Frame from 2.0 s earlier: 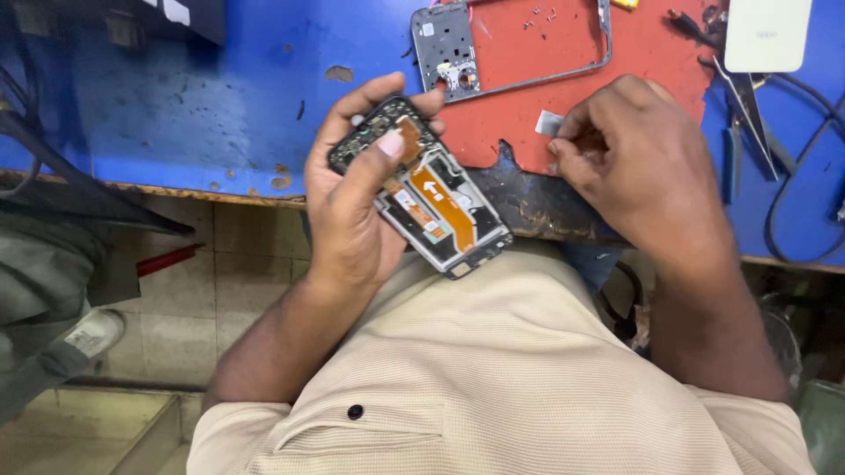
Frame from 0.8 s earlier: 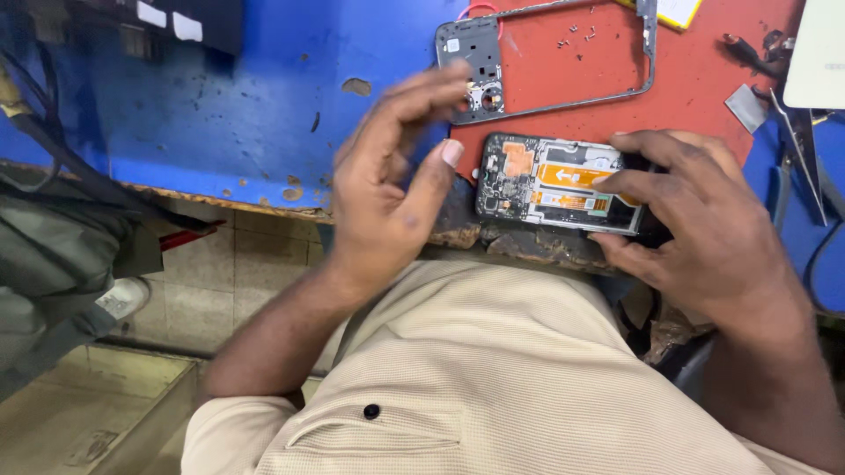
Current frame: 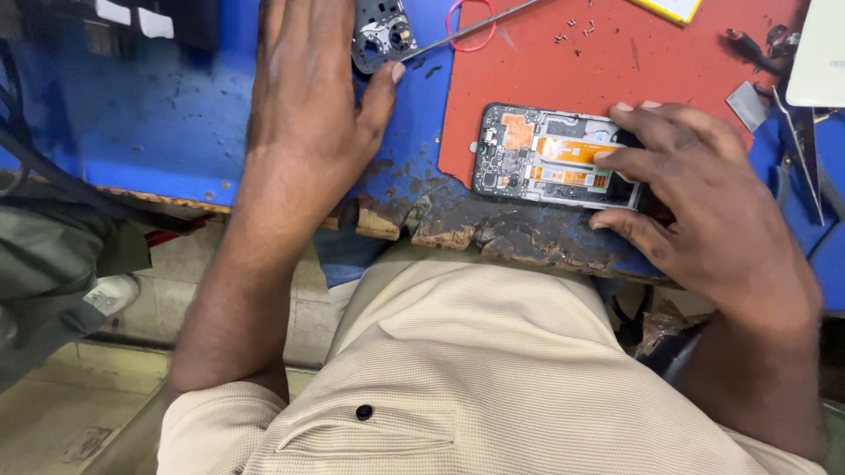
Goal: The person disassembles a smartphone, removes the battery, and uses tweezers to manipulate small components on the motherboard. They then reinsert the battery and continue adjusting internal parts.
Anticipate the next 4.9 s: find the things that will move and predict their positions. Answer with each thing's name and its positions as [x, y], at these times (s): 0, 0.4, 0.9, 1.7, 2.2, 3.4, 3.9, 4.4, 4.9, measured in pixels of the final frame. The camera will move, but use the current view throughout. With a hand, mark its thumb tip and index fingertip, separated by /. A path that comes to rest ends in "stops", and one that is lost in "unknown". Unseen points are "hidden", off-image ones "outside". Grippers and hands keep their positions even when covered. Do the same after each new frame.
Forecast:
opened smartphone with orange flex cables: [570, 158] [575, 157] [571, 156] [548, 157] [574, 156] [567, 155] [569, 154] [556, 150] [551, 150]
grey phone midframe: [429, 16] [410, 6] stops
metal tweezers: [799, 152] [799, 152] [799, 152] [799, 152] [809, 169] [682, 171] [671, 163] [645, 148] [644, 145]
left hand: [389, 68]/outside [499, 188]/[506, 149] [495, 196]/[500, 156] [486, 197]/[494, 157] [488, 193]/[499, 154] [503, 204]/[507, 152] [501, 203]/[508, 148] [504, 202]/[510, 136] [504, 201]/[507, 140]
right hand: [598, 225]/[609, 159] [593, 220]/[604, 164] [589, 187]/[600, 145] [582, 168]/[565, 132] [797, 189]/[798, 180] [596, 152]/[620, 145] [589, 143]/[606, 138] [574, 129]/[592, 124] [570, 126]/[587, 120]

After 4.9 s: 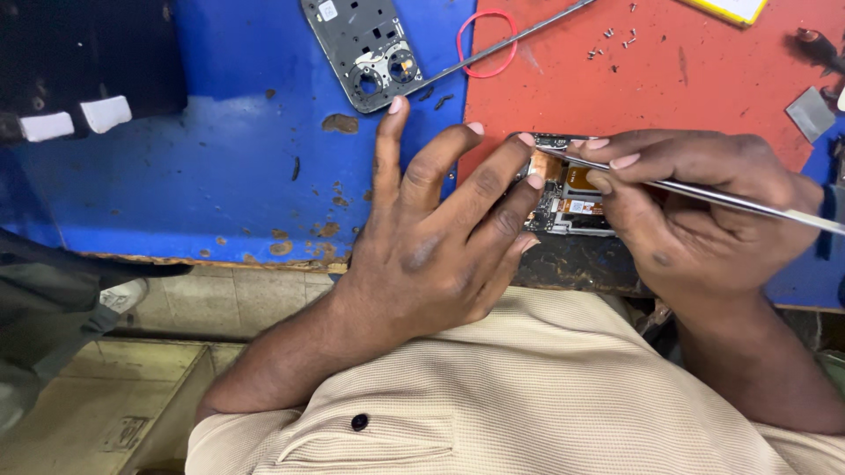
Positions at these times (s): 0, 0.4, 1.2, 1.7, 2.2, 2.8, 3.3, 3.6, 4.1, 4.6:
left hand: [529, 241]/[534, 178] [526, 244]/[530, 180] [527, 247]/[531, 184] [523, 220]/[518, 168] [523, 216]/[517, 167] [518, 212]/[514, 165] [519, 214]/[516, 164] stops
right hand: [607, 163]/[629, 160] [595, 166]/[617, 160] [598, 160]/[628, 152] [601, 163]/[635, 156] [597, 164]/[632, 154] [601, 165]/[627, 156] [600, 164]/[626, 161] [599, 164]/[611, 161] [598, 167]/[618, 161] [601, 158]/[610, 162]

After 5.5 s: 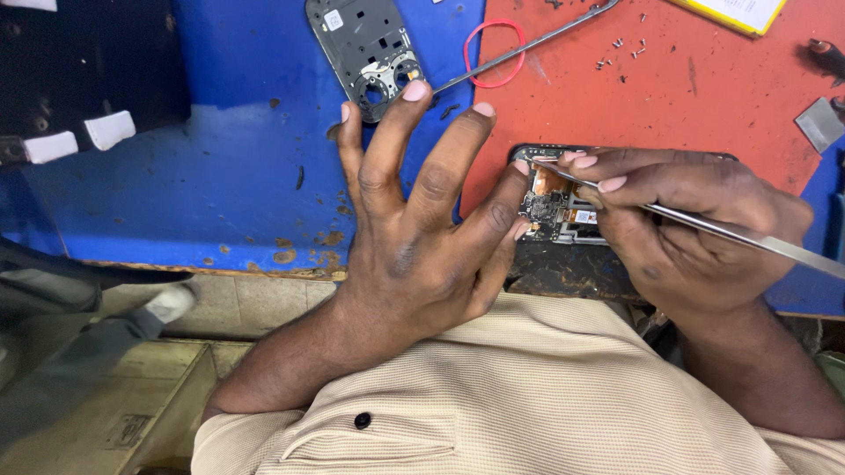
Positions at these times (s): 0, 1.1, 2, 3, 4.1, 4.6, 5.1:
opened smartphone with orange flex cables: [584, 202] [582, 204] [584, 202] [584, 203] [613, 199] [613, 195] [599, 200]
metal tweezers: [689, 219] [688, 228] [691, 224] [692, 227] [693, 223] [665, 219] [621, 233]
left hand: [520, 220]/[521, 178] [516, 219]/[523, 169] [512, 221]/[518, 179] [513, 219]/[523, 178] [520, 167]/[531, 137] [522, 162]/[530, 136] [529, 168]/[527, 140]
right hand: [607, 179]/[609, 179] [600, 183]/[606, 185] [602, 182]/[606, 181] [594, 181]/[609, 181] [635, 157]/[640, 153] [651, 158]/[631, 146] [599, 188]/[590, 156]

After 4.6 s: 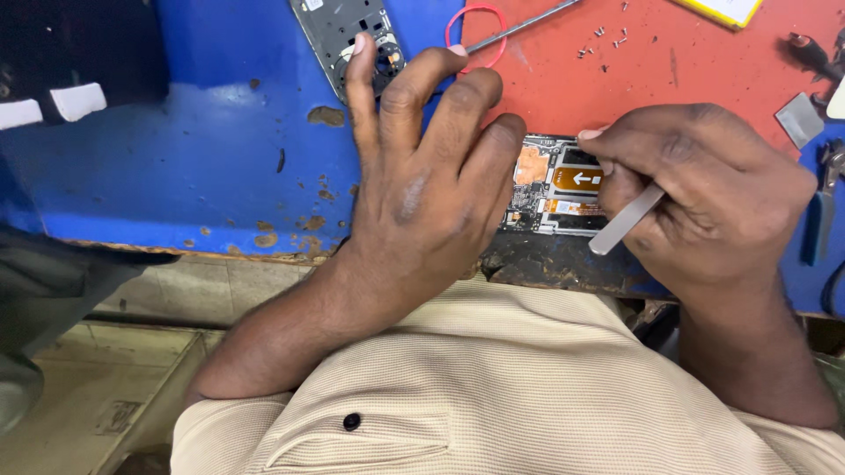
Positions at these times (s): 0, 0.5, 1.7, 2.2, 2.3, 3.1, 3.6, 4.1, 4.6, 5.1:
opened smartphone with orange flex cables: [585, 186] [572, 191] [543, 194] [544, 196] [546, 197] [580, 185] [554, 191] [550, 192] stops
metal tweezers: [636, 211] [593, 224] [557, 223] [559, 220] [561, 221] [688, 164] [661, 200] [660, 204] [660, 217] [659, 219]
left hand: [499, 151]/[506, 126] [506, 158]/[504, 130] [508, 161]/[502, 136] [472, 189]/[479, 153] [476, 200]/[487, 162] [476, 207]/[494, 169] [473, 203]/[491, 161] [474, 204]/[492, 162] [474, 205]/[492, 164] [484, 199]/[499, 159]
right hand: [625, 151]/[605, 138] [574, 180]/[564, 147] [569, 179]/[540, 150] [569, 186]/[530, 155] [567, 183]/[530, 156] [601, 156]/[617, 139] [566, 165]/[593, 153] [559, 167]/[578, 155] [556, 180]/[564, 168] [551, 183]/[557, 169]

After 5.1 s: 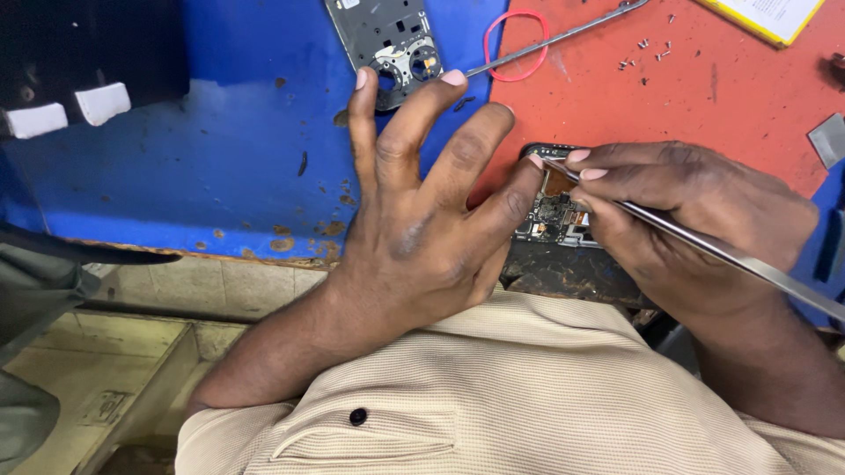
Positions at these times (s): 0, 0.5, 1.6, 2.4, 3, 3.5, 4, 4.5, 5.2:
opened smartphone with orange flex cables: [578, 208] [581, 210] [580, 207] [579, 208] [579, 208] [580, 208] [623, 200] [606, 205] [608, 206]
metal tweezers: [691, 236] [692, 236] [693, 230] [692, 229] [694, 229] [695, 236] [748, 192] [718, 196] [721, 198]
right hand: [578, 193]/[586, 179] [583, 192]/[599, 183] [583, 194]/[600, 179] [586, 195]/[595, 182] [584, 199]/[593, 181] [590, 204]/[583, 184] [655, 163]/[670, 159] [617, 171]/[642, 156] [618, 177]/[645, 160]

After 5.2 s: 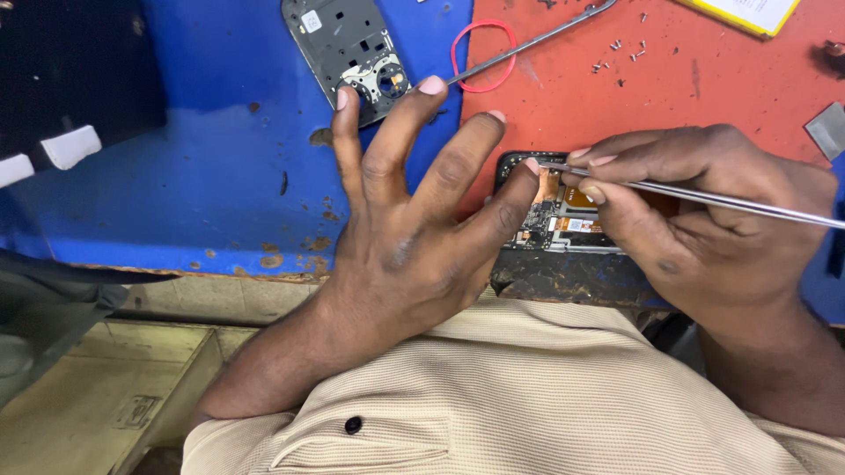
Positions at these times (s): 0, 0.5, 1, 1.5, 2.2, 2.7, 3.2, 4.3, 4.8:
opened smartphone with orange flex cables: [589, 207] [591, 207] [592, 208] [595, 210] [591, 211] [606, 210] [608, 211] [621, 212] [623, 207]
metal tweezers: [700, 197] [706, 200] [707, 198] [708, 197] [709, 203] [743, 173] [782, 151] [622, 324] [596, 318]
left hand: [502, 208]/[523, 176] [499, 210]/[524, 179] [508, 213]/[530, 183] [496, 216]/[530, 179] [497, 218]/[523, 183] [504, 225]/[539, 184] [526, 242]/[541, 181] [528, 245]/[542, 171] [513, 245]/[530, 181]
right hand: [597, 178]/[622, 160] [599, 179]/[632, 161] [605, 179]/[631, 163] [606, 183]/[630, 164] [602, 183]/[622, 167] [664, 161]/[677, 166] [739, 157]/[759, 147] [627, 265]/[605, 234] [618, 269]/[571, 229]

